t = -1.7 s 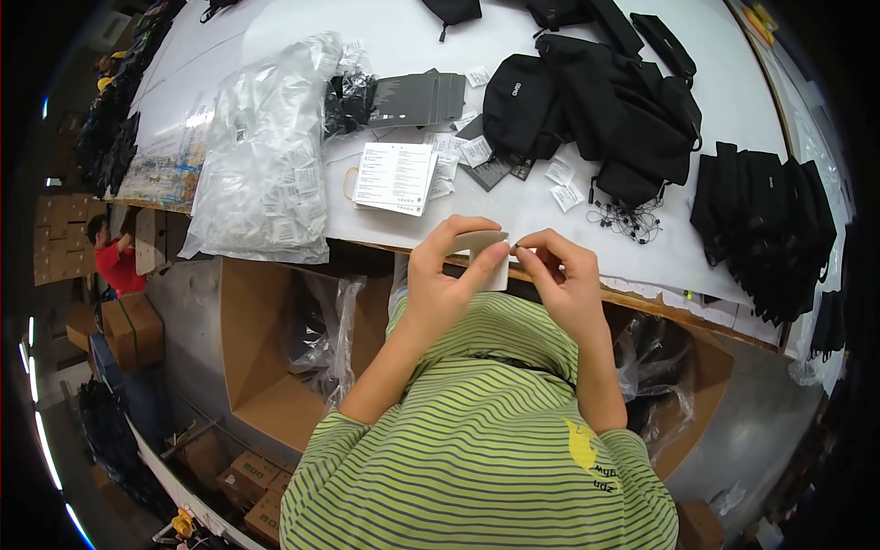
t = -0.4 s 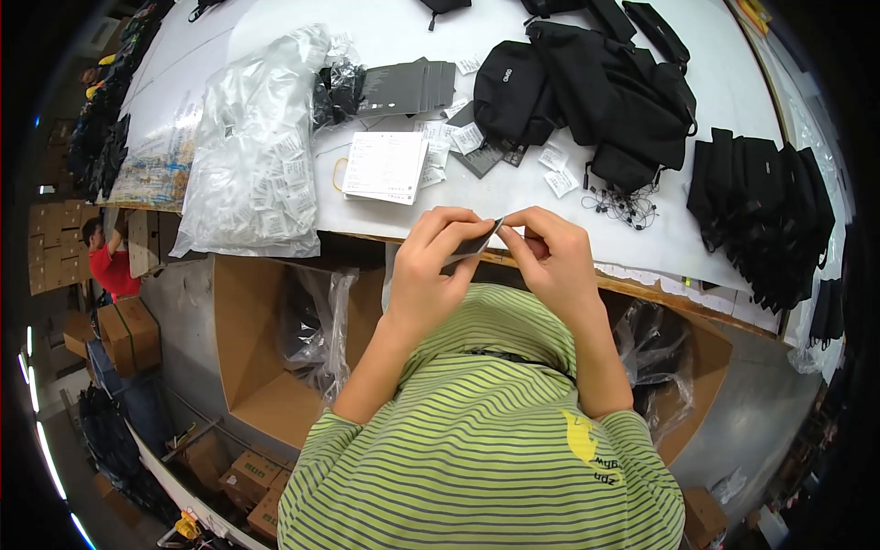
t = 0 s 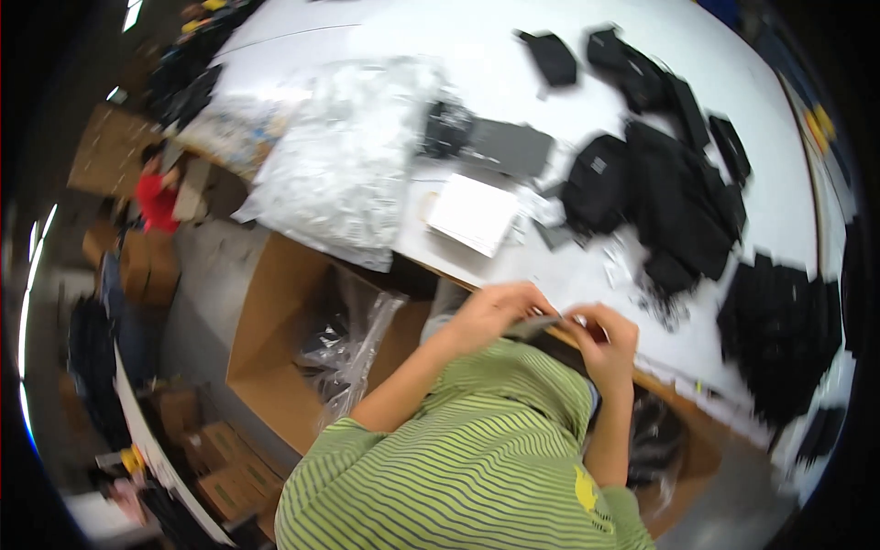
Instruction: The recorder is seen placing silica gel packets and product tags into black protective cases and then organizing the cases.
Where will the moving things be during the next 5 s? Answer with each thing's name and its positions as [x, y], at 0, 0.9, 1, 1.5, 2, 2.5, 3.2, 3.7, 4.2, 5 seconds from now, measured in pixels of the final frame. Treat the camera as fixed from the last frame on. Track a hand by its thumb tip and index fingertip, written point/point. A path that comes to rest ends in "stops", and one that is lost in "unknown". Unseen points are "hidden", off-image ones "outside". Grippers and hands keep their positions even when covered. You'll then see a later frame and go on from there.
black OSMO zip case: [597, 183] [597, 183] [609, 165] [621, 137] [604, 273] [583, 246] stops
gray and white hang tag with string: [536, 327] [581, 346] [585, 350] [579, 350] [597, 370] [575, 328] [588, 333] stops
left hand: [543, 313]/[550, 311] [605, 233]/[620, 201] [595, 214]/[608, 195] [575, 104]/[577, 85] [578, 262]/[609, 273] [574, 328]/[574, 317] [576, 298]/[576, 301] [596, 335]/[589, 330] [594, 334]/[587, 328] [589, 348]/[583, 328]
right hand: [567, 319]/[574, 315] [592, 358]/[594, 360] [596, 363]/[598, 365] [592, 366]/[593, 366] [603, 376]/[603, 377] [588, 338]/[595, 333] [632, 328]/[639, 324] [612, 321]/[609, 326] [610, 322]/[606, 327] [599, 332]/[602, 346]

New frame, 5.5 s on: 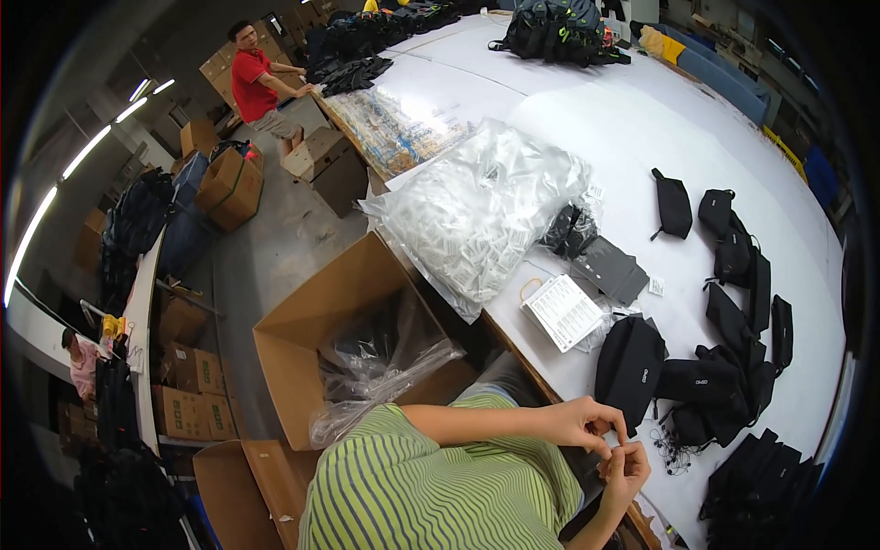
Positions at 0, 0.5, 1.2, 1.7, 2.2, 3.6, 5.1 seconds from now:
gray and white hang tag with string: [609, 437] [611, 441] [609, 442] [604, 435] [587, 424] hidden hidden
left hand: [606, 456]/[610, 444] [615, 450]/[613, 441] [613, 449]/[610, 442] [609, 446]/[608, 439] [588, 411]/[590, 408] [617, 440]/[615, 434] [610, 467]/[609, 459]
right hand: [617, 446]/[612, 457] [626, 444]/[619, 456] [625, 442]/[619, 455] [645, 465]/[638, 468] outside [696, 482]/[708, 480] [615, 469]/[614, 468]

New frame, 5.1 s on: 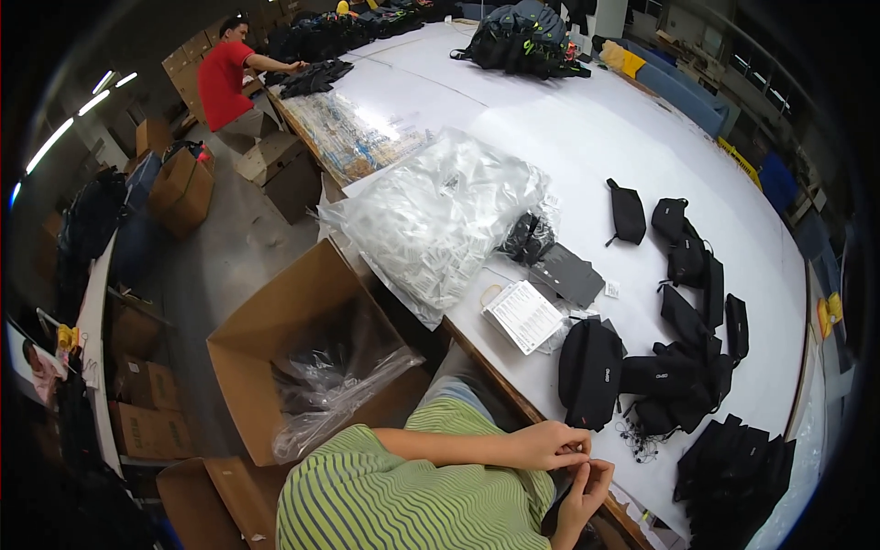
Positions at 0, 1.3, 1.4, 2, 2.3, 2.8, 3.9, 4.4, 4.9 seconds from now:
black OSMO zip case: [594, 374] [594, 394] [594, 396] [576, 388] [577, 381] [569, 393] [561, 396] [554, 416] [553, 431]
left hand: [584, 462]/[581, 454] [567, 407]/[587, 398] [566, 403]/[586, 396] [552, 396]/[572, 395] [554, 389]/[558, 387] [539, 407]/[546, 409] [538, 399]/[547, 398] [531, 415]/[531, 413] [535, 424]/[520, 426]
right hand: [588, 463]/[586, 463] [618, 430]/[627, 421] [618, 432]/[627, 422] [646, 503]/[590, 493] [671, 511]/[622, 493] [587, 452]/[594, 414] [527, 479]/[576, 435] [564, 466]/[592, 416] [612, 445]/[607, 406]

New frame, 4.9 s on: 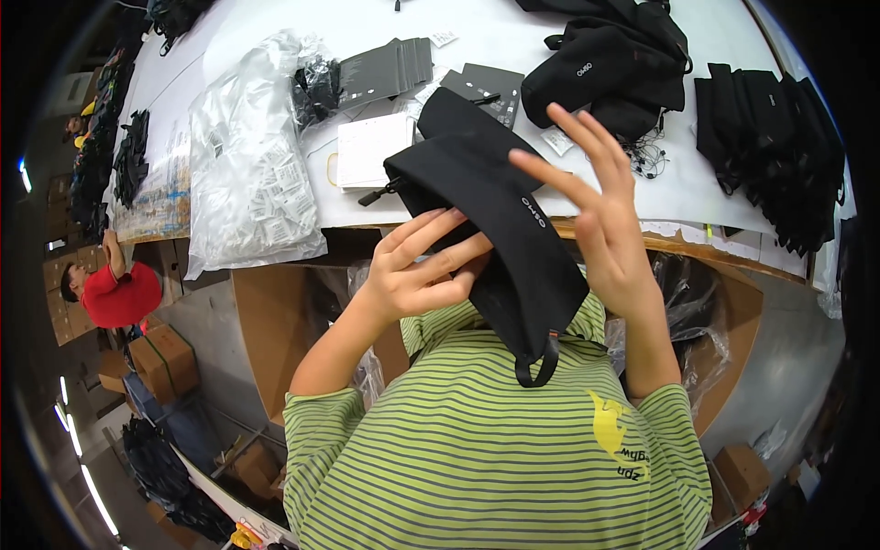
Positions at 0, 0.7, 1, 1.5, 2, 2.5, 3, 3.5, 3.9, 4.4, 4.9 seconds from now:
black OSMO zip case: [498, 241] [488, 184] [472, 234] [460, 257] [501, 286] [521, 282] [526, 270] [530, 303] [531, 283] [566, 157] [455, 153]
gray and white hang tag with string: hidden [529, 255] [544, 260] [642, 182] [618, 138] [645, 139] [632, 156] hidden hidden hidden hidden
left hand: [472, 250]/[451, 274] [482, 233]/[468, 209] [498, 256]/[488, 211] [470, 282]/[466, 261] [511, 309]/[498, 280] [521, 305]/[514, 273] [518, 298]/[521, 267] [532, 291]/[530, 275] [449, 42]/[441, 34] [545, 148]/[530, 114] [466, 148]/[473, 134]
right hand: [559, 229]/[518, 169] [529, 244]/[531, 212] [543, 230]/[525, 210] [632, 193]/[632, 188] [614, 139]/[602, 139] [652, 142]/[632, 152] [628, 168]/[637, 194] [555, 314]/[567, 290] [579, 315]/[592, 299] [596, 207]/[601, 189] [551, 190]/[550, 190]

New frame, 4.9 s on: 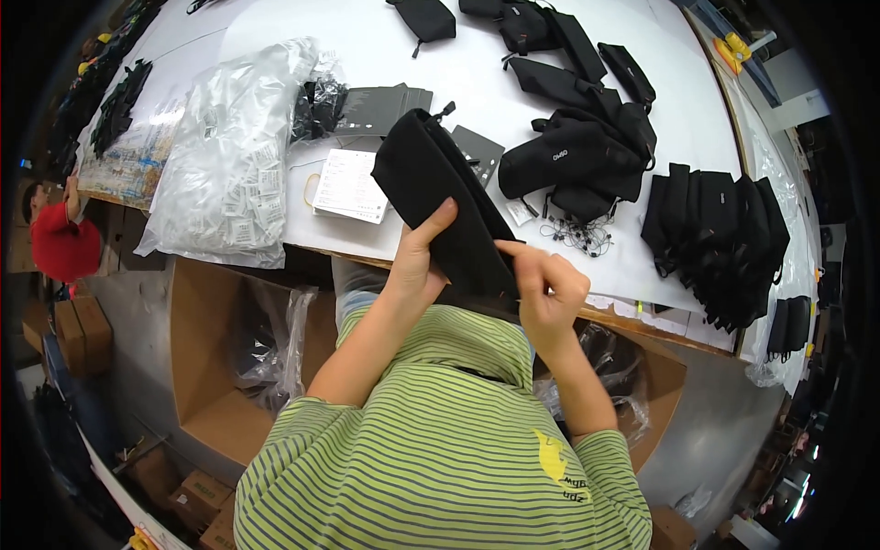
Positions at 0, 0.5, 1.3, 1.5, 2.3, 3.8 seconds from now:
black OSMO zip case: [443, 203] [492, 252] [449, 210] [476, 222] [756, 211] [725, 212]
white printed product tag: [352, 184] [352, 184] [352, 184] [352, 184] [366, 184] [325, 199]
left hand: [448, 201]/[453, 190] [494, 241]/[491, 235] [425, 196]/[448, 197] [432, 218]/[445, 204] [388, 191]/[388, 165] [328, 194]/[319, 176]
right hand: [516, 252]/[513, 253] [544, 208]/[557, 191] [483, 301]/[465, 274] [506, 294]/[491, 255] [760, 279]/[774, 263] [664, 213]/[660, 213]

